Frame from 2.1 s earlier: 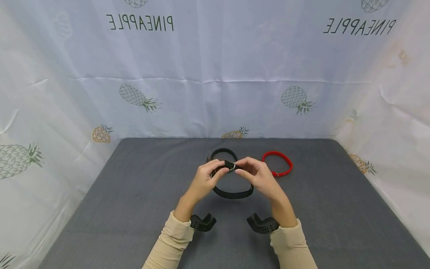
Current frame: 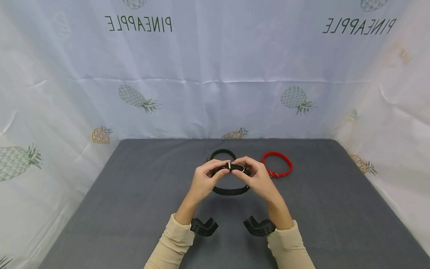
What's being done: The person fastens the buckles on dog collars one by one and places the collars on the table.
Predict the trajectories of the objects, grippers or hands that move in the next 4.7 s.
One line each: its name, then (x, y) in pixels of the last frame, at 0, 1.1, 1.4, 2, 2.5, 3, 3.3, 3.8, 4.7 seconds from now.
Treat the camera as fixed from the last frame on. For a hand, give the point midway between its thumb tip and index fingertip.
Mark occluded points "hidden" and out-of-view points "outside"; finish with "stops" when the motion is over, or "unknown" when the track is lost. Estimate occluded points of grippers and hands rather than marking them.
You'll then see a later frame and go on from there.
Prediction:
left hand: (229, 168) (230, 170) (231, 171) (230, 170) (228, 168) (226, 166) (224, 164) (215, 158) (229, 166)

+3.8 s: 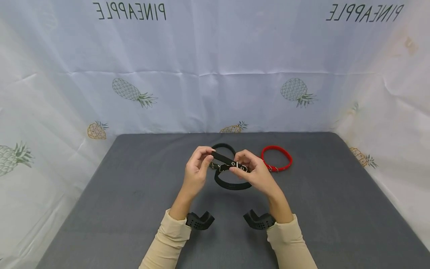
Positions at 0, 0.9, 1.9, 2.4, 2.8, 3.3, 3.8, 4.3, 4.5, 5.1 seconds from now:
left hand: (213, 154) (228, 163) (229, 163) (232, 168) (231, 171) (230, 172) (230, 168) (230, 165) (230, 165) (232, 168)
right hand: (233, 168) (234, 162) (231, 161) (233, 162) (231, 166) (230, 167) (237, 164) (243, 159) (242, 159) (239, 163)

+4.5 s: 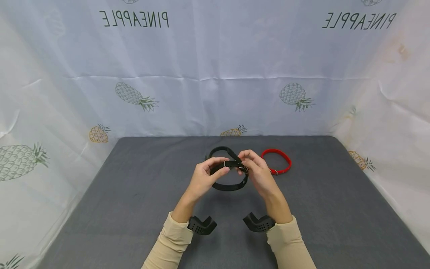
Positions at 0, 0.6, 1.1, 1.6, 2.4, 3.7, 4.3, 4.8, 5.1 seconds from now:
black dog collar: (229, 175) (230, 175) (229, 174) (227, 174) (226, 175) (224, 169) (220, 171) (213, 165) (207, 160)
left hand: (229, 166) (231, 169) (230, 168) (231, 169) (227, 168) (212, 158) (206, 163) (177, 161) (164, 162)
right hand: (241, 160) (238, 164) (238, 166) (237, 169) (236, 170) (243, 172) (238, 172) (230, 170) (221, 167)

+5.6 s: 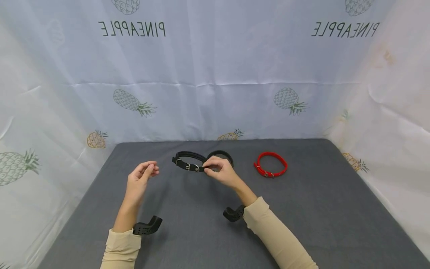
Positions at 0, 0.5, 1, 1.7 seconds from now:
black dog collar: (191, 161) (181, 162) stops
left hand: (152, 165) (147, 163) (142, 160) (141, 159)
right hand: (202, 170) (188, 171) (183, 171) (183, 172)

